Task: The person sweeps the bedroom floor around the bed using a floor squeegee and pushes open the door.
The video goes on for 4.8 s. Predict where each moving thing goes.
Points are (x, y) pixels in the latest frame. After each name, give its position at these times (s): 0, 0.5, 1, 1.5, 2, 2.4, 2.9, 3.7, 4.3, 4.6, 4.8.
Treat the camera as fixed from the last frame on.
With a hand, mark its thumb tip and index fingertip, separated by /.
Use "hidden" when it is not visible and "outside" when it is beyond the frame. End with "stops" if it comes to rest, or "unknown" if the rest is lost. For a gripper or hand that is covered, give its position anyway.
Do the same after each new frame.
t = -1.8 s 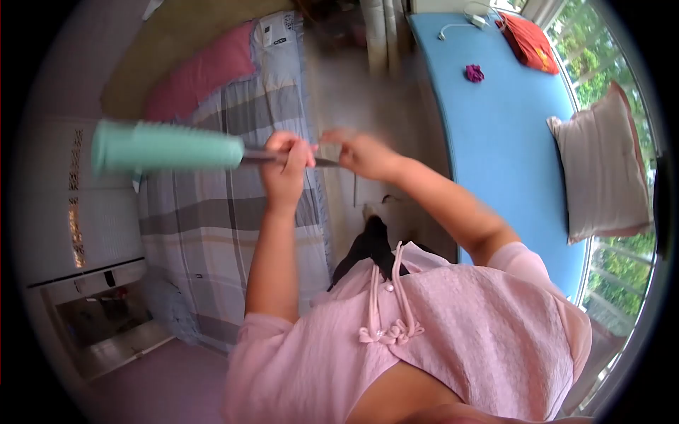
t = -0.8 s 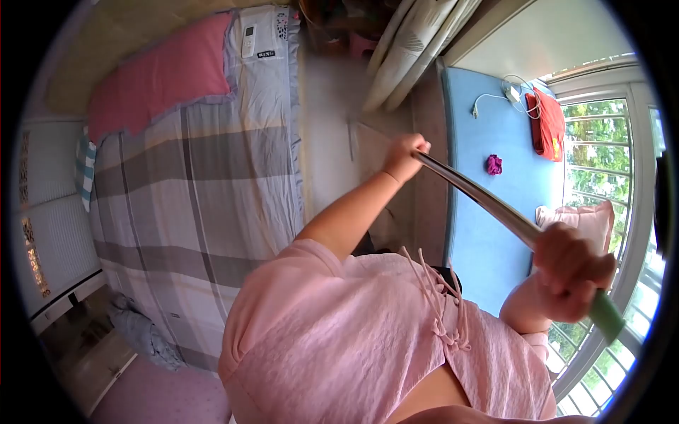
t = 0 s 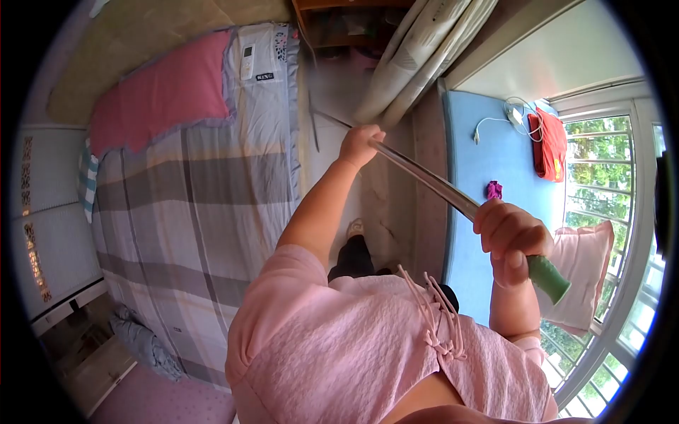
floor squeegee with metal pole and green grip: (426, 177) (440, 161) (445, 160) (448, 164) (490, 208) (442, 185) (477, 291) (454, 387) (438, 240) (438, 230) (422, 217)
left hand: (384, 133)/(375, 138) (394, 126)/(382, 132) (403, 127)/(393, 133) (408, 125)/(397, 128) (443, 168)/(440, 169) (408, 135)/(400, 136) (432, 222)/(429, 220) (435, 334)/(434, 330) (400, 196)/(402, 194) (406, 201)/(408, 199) (385, 178)/(386, 175)
right hand: (516, 261)/(513, 256) (542, 215)/(532, 214) (550, 219)/(544, 224) (527, 241)/(524, 239) (587, 292)/(572, 306) (502, 253)/(499, 261) (526, 377)/(514, 378) outside (493, 319)/(483, 319) (511, 319)/(501, 321) (479, 295)/(472, 289)

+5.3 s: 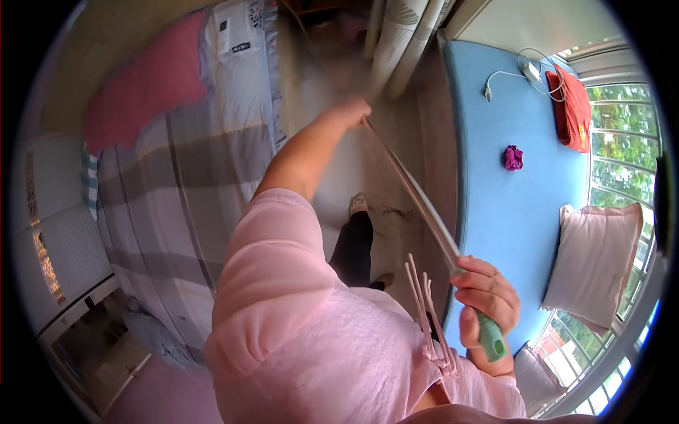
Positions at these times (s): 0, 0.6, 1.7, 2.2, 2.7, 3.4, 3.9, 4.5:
floor squeegee with metal pole and green grip: (416, 193) (445, 395) (419, 352) outside outside outside outside outside
left hand: (360, 121)/(361, 118) (422, 308)/(416, 308) (404, 266)/(393, 262) (417, 388)/(411, 387) (408, 398)/(407, 397) (386, 402)/(381, 401) outside (382, 410)/(381, 410)
right hand: (461, 303)/(461, 294) outside outside outside outside outside outside outside

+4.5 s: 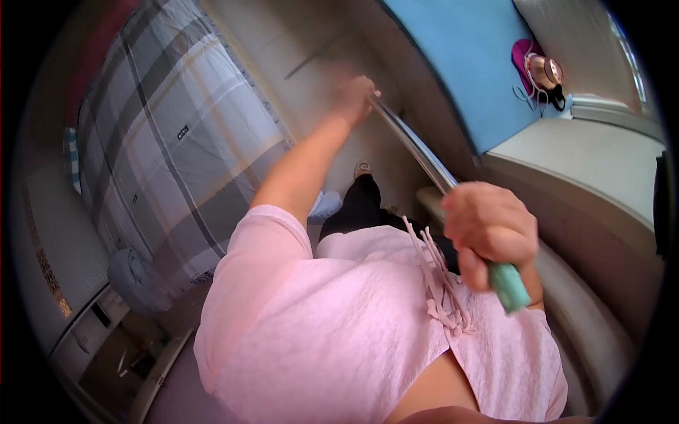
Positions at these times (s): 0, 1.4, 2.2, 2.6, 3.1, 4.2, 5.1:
floor squeegee with metal pole and green grip: (416, 146) (360, 261) (406, 371) (427, 362) (396, 390) (314, 372) (301, 367)
left hand: (373, 94)/(369, 93) (334, 181)/(333, 177) (397, 285)/(402, 285) (412, 286)/(421, 288) (411, 329)/(412, 327) (347, 319)/(349, 321) (328, 314)/(328, 313)
right hand: (462, 243)/(474, 245) (371, 349)/(381, 353) outside outside outside (292, 420)/(290, 419) (278, 415)/(277, 413)

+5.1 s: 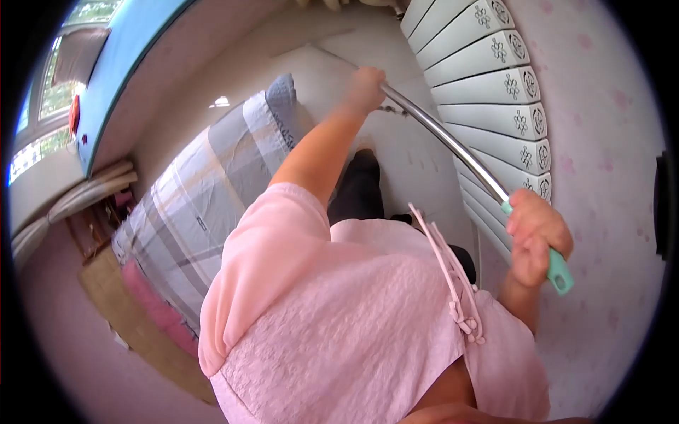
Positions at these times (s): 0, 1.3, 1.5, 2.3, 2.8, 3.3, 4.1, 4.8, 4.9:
floor squeegee with metal pole and green grip: (443, 136) (470, 314) (484, 339) (474, 349) (500, 341) (493, 390) (482, 342) (483, 395) (482, 397)
left hand: (387, 88)/(383, 87) (440, 236)/(436, 241) (454, 275)/(452, 278) (447, 286)/(445, 289) (485, 281)/(484, 281) (483, 351)/(484, 350) (451, 298)/(452, 294) (466, 367)/(465, 368) (466, 370)/(465, 371)
right hand: (536, 243)/(532, 248) (487, 391)/(491, 385) (502, 401)/(506, 396) (482, 401)/(488, 400) (502, 395)/(502, 394) outside (495, 383)/(495, 382) (496, 423)/(500, 420) outside/(498, 423)

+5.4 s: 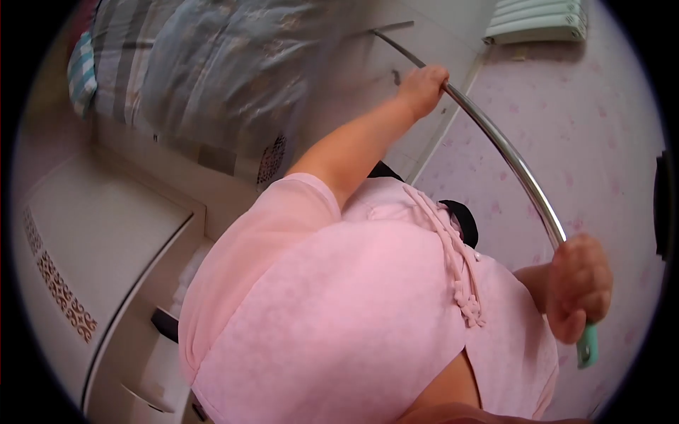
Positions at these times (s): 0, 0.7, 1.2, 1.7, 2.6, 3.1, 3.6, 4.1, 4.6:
floor squeegee with metal pole and green grip: (506, 151) (540, 253) (571, 199) (589, 21) (579, 7) (545, 221) (461, 288) (351, 339) (308, 356)
left hand: (445, 91)/(446, 83) (473, 173)/(479, 165) (491, 110)/(494, 104) outside outside (493, 145)/(491, 137) (441, 176)/(446, 179) (375, 246)/(376, 251) (321, 309)/(324, 308)
right hand: (577, 314)/(574, 309) (558, 403)/(561, 392) (610, 349)/(617, 321) unknown

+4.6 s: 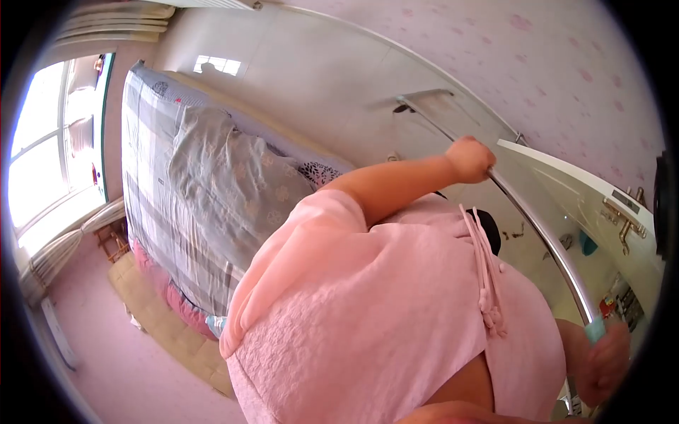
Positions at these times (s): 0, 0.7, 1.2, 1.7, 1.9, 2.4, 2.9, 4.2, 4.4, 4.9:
floor squeegee with metal pole and green grip: (525, 212) (419, 171) (520, 237) (460, 99) (485, 79) (531, 141) (542, 289) (534, 320) (529, 335) (522, 327)
white door with brass handle: (594, 217) (594, 217) (594, 217) (594, 273) (591, 283) (572, 309) (567, 338) stops
left hand: (477, 167)/(479, 162) (364, 132)/(369, 123) (500, 208)/(503, 201) (485, 152)/(477, 156) (493, 146)/(485, 151) (508, 167)/(497, 162) (494, 210)/(493, 206) (533, 279)/(535, 278) (528, 286)/(529, 285) (522, 278)/(524, 275)
right hand: (605, 377)/(600, 370) (481, 241)/(491, 247) (585, 322)/(602, 306) (611, 251)/(615, 250) (590, 292)/(594, 289) (543, 359)/(548, 353) (568, 379)/(579, 362) (530, 374)/(524, 377) (526, 391)/(519, 391) (519, 385)/(510, 385)

